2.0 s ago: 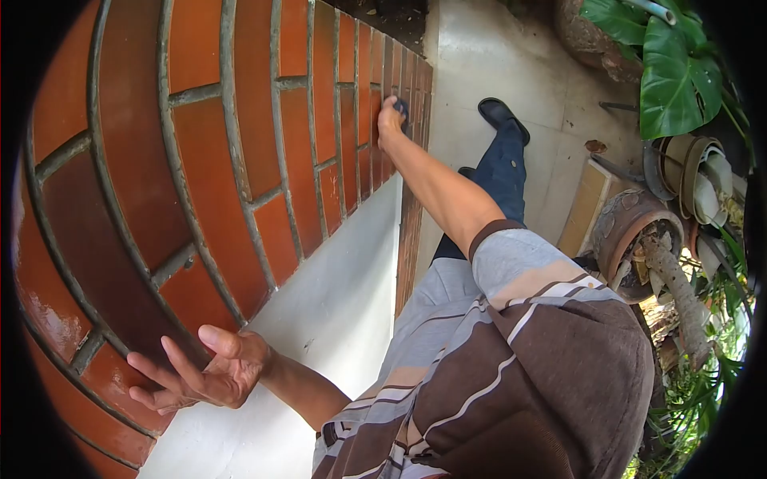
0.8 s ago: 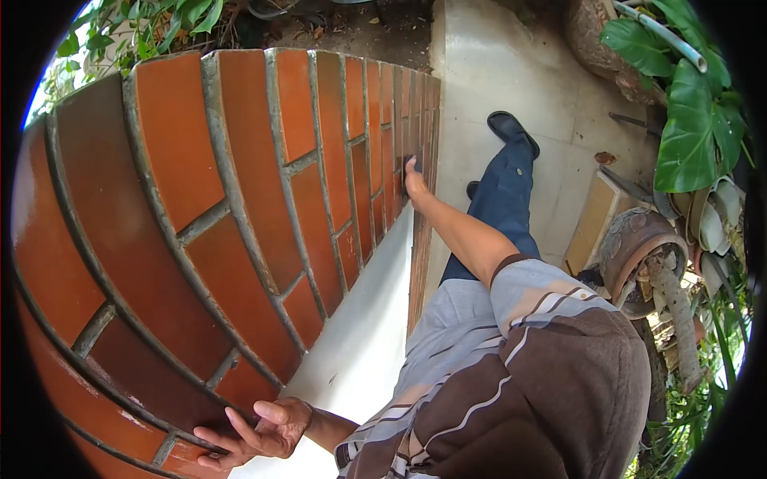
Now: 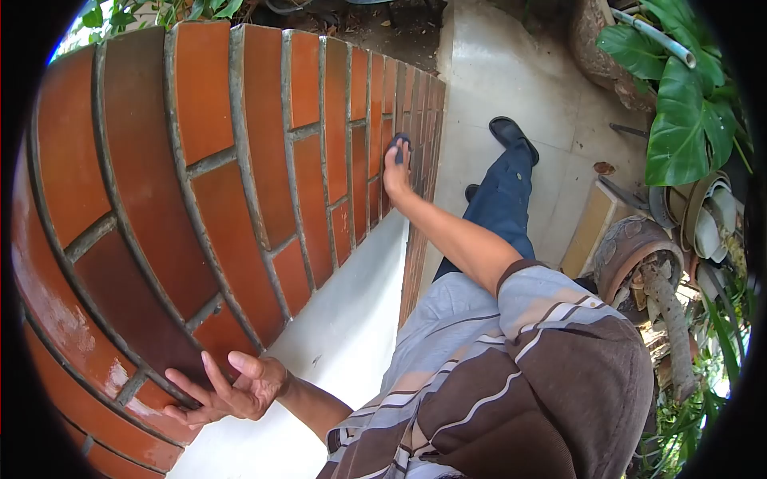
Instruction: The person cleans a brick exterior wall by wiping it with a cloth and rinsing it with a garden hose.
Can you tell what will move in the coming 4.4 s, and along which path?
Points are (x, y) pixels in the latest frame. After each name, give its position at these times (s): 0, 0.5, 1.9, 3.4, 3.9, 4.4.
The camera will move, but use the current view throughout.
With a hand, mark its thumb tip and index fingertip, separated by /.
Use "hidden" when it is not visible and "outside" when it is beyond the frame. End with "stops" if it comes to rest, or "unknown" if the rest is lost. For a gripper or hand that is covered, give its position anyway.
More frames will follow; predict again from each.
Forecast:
dark blue cloth: (399, 147) (316, 220) (367, 209) (427, 147) (354, 37) (353, 43)
left hand: (224, 356)/(204, 349) (225, 356)/(208, 349) (226, 360)/(211, 348) (221, 314)/(195, 319) (219, 304)/(199, 315) (213, 314)/(189, 344)
right hand: (391, 145)/(403, 139) (313, 281)/(298, 242) (349, 248)/(355, 209) (427, 140)/(417, 150) (362, 22)/(342, 43) (346, 38)/(343, 59)

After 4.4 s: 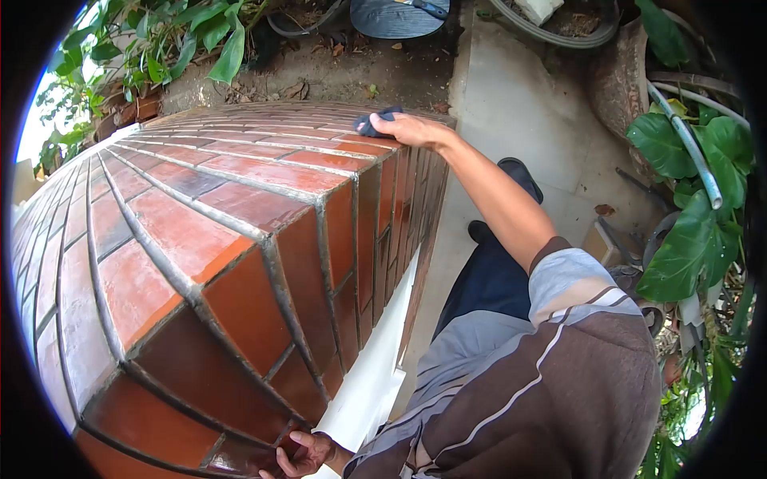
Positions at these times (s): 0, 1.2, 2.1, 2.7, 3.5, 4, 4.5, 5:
dark blue cloth: (375, 122) (354, 142) (238, 159) (256, 209) (287, 410) outside (203, 419) (371, 314)
left hand: (290, 433)/(273, 452) (293, 427)/(286, 443) (286, 443)/(281, 452) (286, 440)/(280, 449) (348, 459)/(347, 458) (412, 402)/(412, 404) (439, 394)/(440, 393) (428, 380)/(424, 374)
right hand: (368, 120)/(363, 137) (347, 141)/(351, 139) (206, 166)/(228, 177) (246, 220)/(258, 202) (324, 417)/(289, 437) outside (199, 435)/(149, 396) (361, 311)/(349, 295)

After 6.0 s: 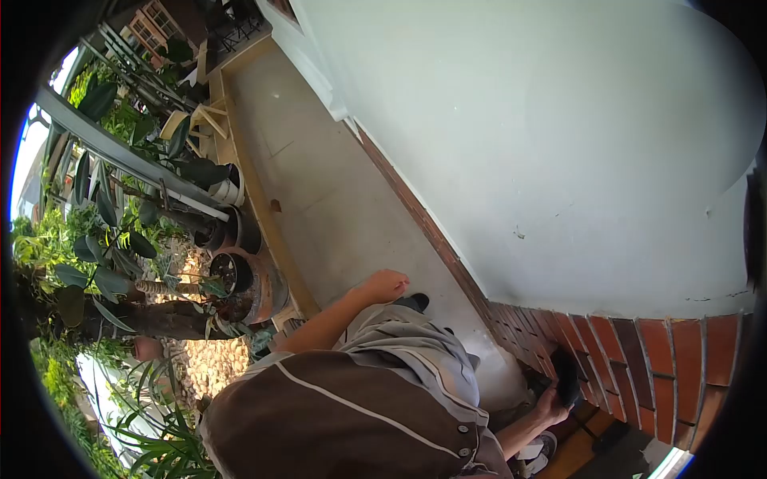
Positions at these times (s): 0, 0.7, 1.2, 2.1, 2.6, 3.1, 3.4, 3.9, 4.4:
dark blue cloth: (564, 375) (536, 361) (497, 339) (496, 336) (489, 332) (507, 320) (466, 300) (480, 308) (488, 317)
left hand: (406, 288)/(406, 285) (433, 312)/(434, 304) (491, 338)/(501, 320) (486, 321)/(490, 314) (482, 315)/(489, 307) (475, 301)/(483, 322) (469, 290)/(483, 295) (482, 316)/(490, 318) (489, 337)/(492, 326)
right hand: (578, 397)/(579, 378) (558, 378)/(554, 359) (517, 352)/(524, 321) (512, 340)/(514, 326) (512, 342)/(510, 325) (500, 328)/(509, 322) (461, 348)/(467, 327) (482, 317)/(497, 304) (494, 324)/(494, 316)

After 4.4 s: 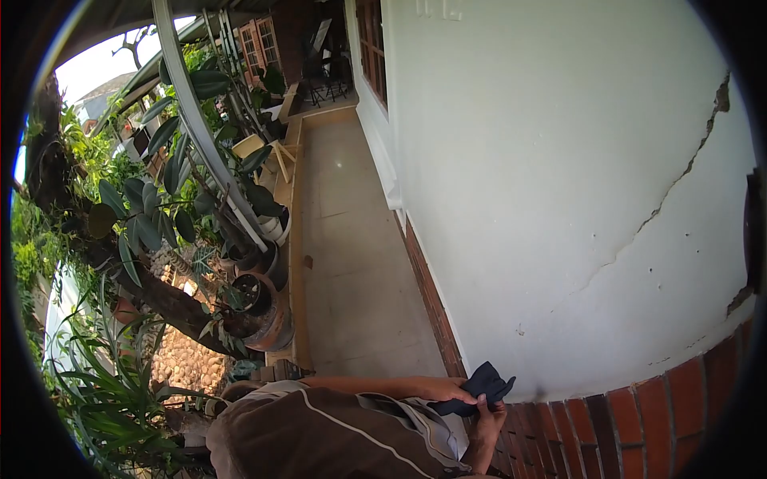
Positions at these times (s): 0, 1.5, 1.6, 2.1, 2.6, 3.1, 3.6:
dark blue cloth: (478, 389) (498, 390) (492, 375) (468, 354) (470, 368) (477, 384) (486, 410)
left hand: (476, 403)/(479, 400) (468, 394)/(474, 380) (470, 368)/(482, 384) (448, 341)/(476, 341) (454, 352)/(476, 352) (466, 376)/(483, 375) (469, 374)/(477, 385)
right hand: (482, 396)/(484, 391) (491, 394)/(497, 388) (481, 391)/(487, 386) (488, 375)/(502, 368) (488, 385)/(491, 390) (498, 404)/(484, 387) (509, 423)/(505, 412)

